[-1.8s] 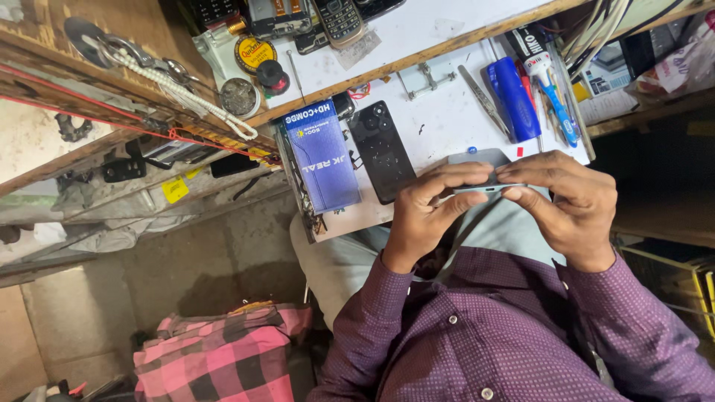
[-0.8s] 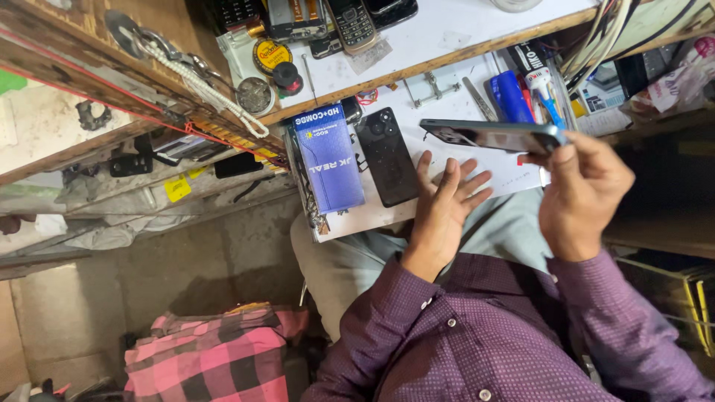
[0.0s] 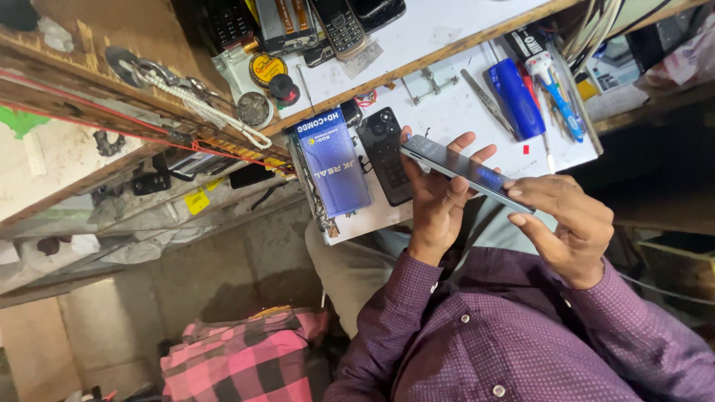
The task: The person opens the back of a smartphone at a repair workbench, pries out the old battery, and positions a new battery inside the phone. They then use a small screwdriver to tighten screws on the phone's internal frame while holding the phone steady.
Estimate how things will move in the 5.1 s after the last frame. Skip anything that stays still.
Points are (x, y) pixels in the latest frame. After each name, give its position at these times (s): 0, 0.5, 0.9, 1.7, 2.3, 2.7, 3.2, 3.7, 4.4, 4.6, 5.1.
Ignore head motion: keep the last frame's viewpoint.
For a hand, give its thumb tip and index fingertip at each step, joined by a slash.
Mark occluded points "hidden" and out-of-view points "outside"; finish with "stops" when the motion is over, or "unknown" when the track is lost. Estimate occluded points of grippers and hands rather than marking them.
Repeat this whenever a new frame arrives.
grey-blue smartphone with open back: (467, 172) (466, 178) (463, 176) (467, 178) (468, 179) (472, 181) (469, 179) (464, 178) (460, 193) (455, 169) (452, 157)
left hand: (461, 183)/(411, 127) (464, 186)/(413, 131) (462, 187)/(406, 136) (463, 187)/(409, 138) (476, 192)/(410, 137) (484, 207)/(415, 141) (490, 205)/(418, 142) (487, 198)/(404, 148) (440, 168)/(459, 149) (494, 179)/(431, 134) (452, 157)/(421, 135)
right hand: (511, 213)/(517, 193) (503, 206)/(511, 193) (494, 205)/(506, 199) (498, 207)/(502, 189) (486, 202)/(489, 184) (474, 198)/(483, 177) (467, 191)/(472, 175) (464, 187)/(470, 171) (450, 206)/(464, 184) (449, 188)/(454, 158) (488, 205)/(503, 185)

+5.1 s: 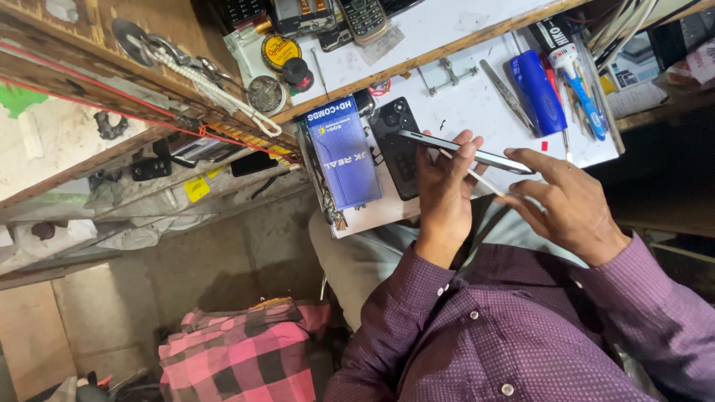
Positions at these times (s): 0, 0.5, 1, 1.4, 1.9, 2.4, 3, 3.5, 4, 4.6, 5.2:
grey-blue smartphone with open back: (466, 152) (474, 148) (475, 154) (466, 166) (475, 163) (473, 163) (476, 164) (472, 167) (473, 170) (465, 173) (464, 175)
white phone battery with yellow edge: (475, 176) (484, 160) (483, 167) (473, 177) (483, 175) (481, 177) (483, 177) (479, 180) (478, 184) (471, 185) (470, 188)
left hand: (467, 152)/(433, 128) (471, 158)/(434, 130) (469, 163)/(440, 133) (437, 149)/(435, 139) (459, 182)/(428, 134) (460, 182)/(432, 137) (465, 186)/(433, 134) (458, 191)/(428, 136) (445, 176)/(434, 139) (444, 184)/(418, 132) (442, 189)/(408, 130)
right hand: (502, 202)/(519, 182) (515, 177)/(526, 148) (512, 184)/(522, 155) (503, 197)/(508, 173) (513, 193)/(516, 170) (513, 193)/(515, 168) (503, 200)/(507, 171) (502, 207)/(501, 171) (501, 206)/(499, 175) (505, 213)/(492, 175) (505, 214)/(493, 175)

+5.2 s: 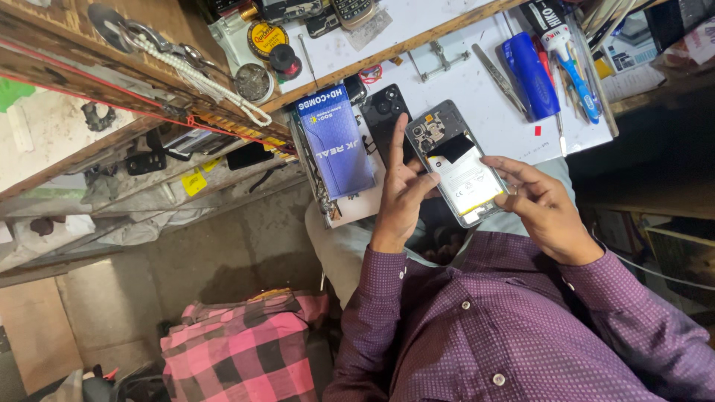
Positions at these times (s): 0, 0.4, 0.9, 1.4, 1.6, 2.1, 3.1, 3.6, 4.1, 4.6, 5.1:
grey-blue smartphone with open back: (458, 163) (457, 163) (460, 164) (458, 162) (456, 155) (472, 145) (485, 178) (490, 179) (493, 179) (492, 178) (497, 194)
white phone battery with yellow edge: (464, 175) (464, 176) (465, 176) (465, 175) (465, 166) (488, 144) (488, 167) (492, 167) (496, 168) (495, 167) (506, 186)
left hand: (436, 177)/(401, 118) (436, 181)/(401, 118) (440, 186)/(405, 118) (440, 183)/(403, 117) (440, 178)/(395, 120) (388, 156)/(427, 138) (440, 181)/(497, 175) (451, 183)/(500, 173) (455, 186)/(502, 183) (454, 182)/(502, 175) (449, 175)/(507, 186)
right hand: (499, 201)/(487, 162) (499, 201)/(488, 161) (498, 201)/(487, 160) (500, 201)/(493, 161) (503, 184)/(503, 149) (521, 150)/(536, 102) (505, 156)/(524, 128) (500, 190)/(531, 135) (506, 197)/(534, 136) (501, 191)/(527, 133) (520, 174)/(522, 131)

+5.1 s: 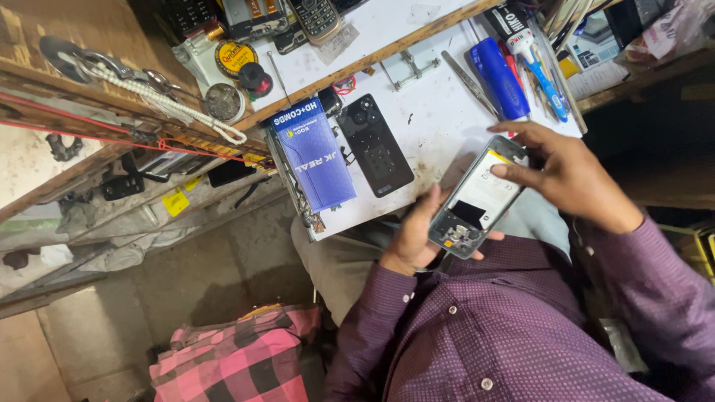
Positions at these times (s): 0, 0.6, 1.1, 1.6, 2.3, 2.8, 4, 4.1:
grey-blue smartphone with open back: (478, 197) (449, 163) (433, 173) (436, 176) (434, 184) (451, 182) (467, 175) (468, 175)
white phone battery with yellow edge: (486, 188) (458, 172) (440, 186) (439, 189) (439, 193) (457, 185) (476, 189) (477, 188)
left hand: (430, 180)/(487, 187) (368, 173)/(439, 129) (385, 160)/(441, 138) (389, 159)/(448, 146) (388, 158)/(445, 147) (401, 160)/(459, 146) (443, 189)/(443, 153) (449, 187)/(446, 150)
right hand: (499, 175)/(497, 133) (489, 190)/(500, 167) (487, 209)/(482, 190) (488, 210)/(468, 201) (476, 224)/(458, 214) (494, 197)/(484, 194) (504, 212)/(500, 207) (505, 212)/(501, 207)

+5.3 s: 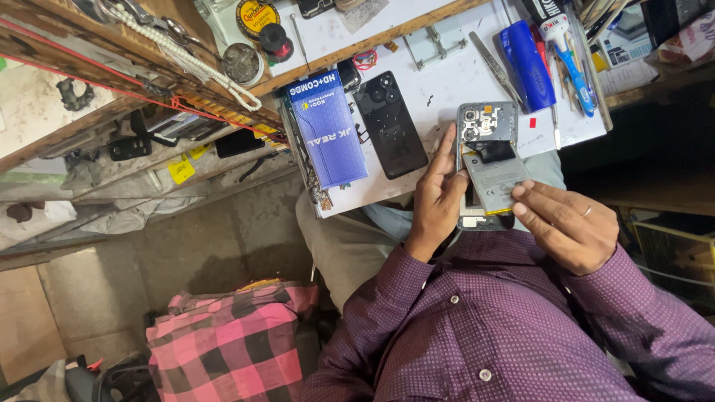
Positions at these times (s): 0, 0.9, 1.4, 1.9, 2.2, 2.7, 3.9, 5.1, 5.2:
grey-blue smartphone with open back: (487, 166) (482, 170) (481, 173) (485, 171) (489, 171) (495, 174) stops
white phone battery with yellow edge: (497, 179) (494, 185) (493, 188) (495, 188) (498, 186) (504, 188) (508, 194) (503, 189) (504, 189)
right hand: (524, 210)/(517, 200) (521, 211)/(516, 204) (516, 216)/(515, 212) (516, 217)/(519, 216) (520, 221)/(522, 216) (525, 218)/(526, 216) (532, 222)/(530, 217) (527, 226)/(519, 214) (527, 225)/(520, 213)

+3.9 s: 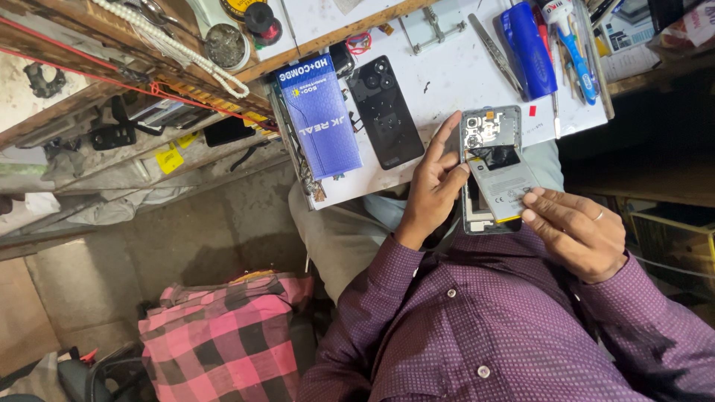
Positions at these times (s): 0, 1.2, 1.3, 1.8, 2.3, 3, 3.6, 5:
grey-blue smartphone with open back: (492, 170) (493, 165) (493, 166) (499, 167) (500, 166) (496, 168) (471, 147) (463, 140)
white phone battery with yellow edge: (505, 185) (501, 180) (502, 180) (508, 182) (509, 182) (505, 183) (481, 162) (468, 155)
left hand: (466, 168)/(452, 113) (465, 167)/(446, 111) (467, 167)/(447, 110) (472, 168)/(460, 114) (478, 176)/(464, 114) (472, 174)/(462, 113) (451, 157)/(430, 103) (455, 155)/(420, 102)
right hand: (529, 214)/(528, 209) (524, 218)/(516, 205) (524, 217)/(517, 204) (524, 212)/(509, 201) (517, 206)/(505, 193) (511, 210)/(503, 195) (497, 194)/(481, 174) (470, 196)/(483, 157)

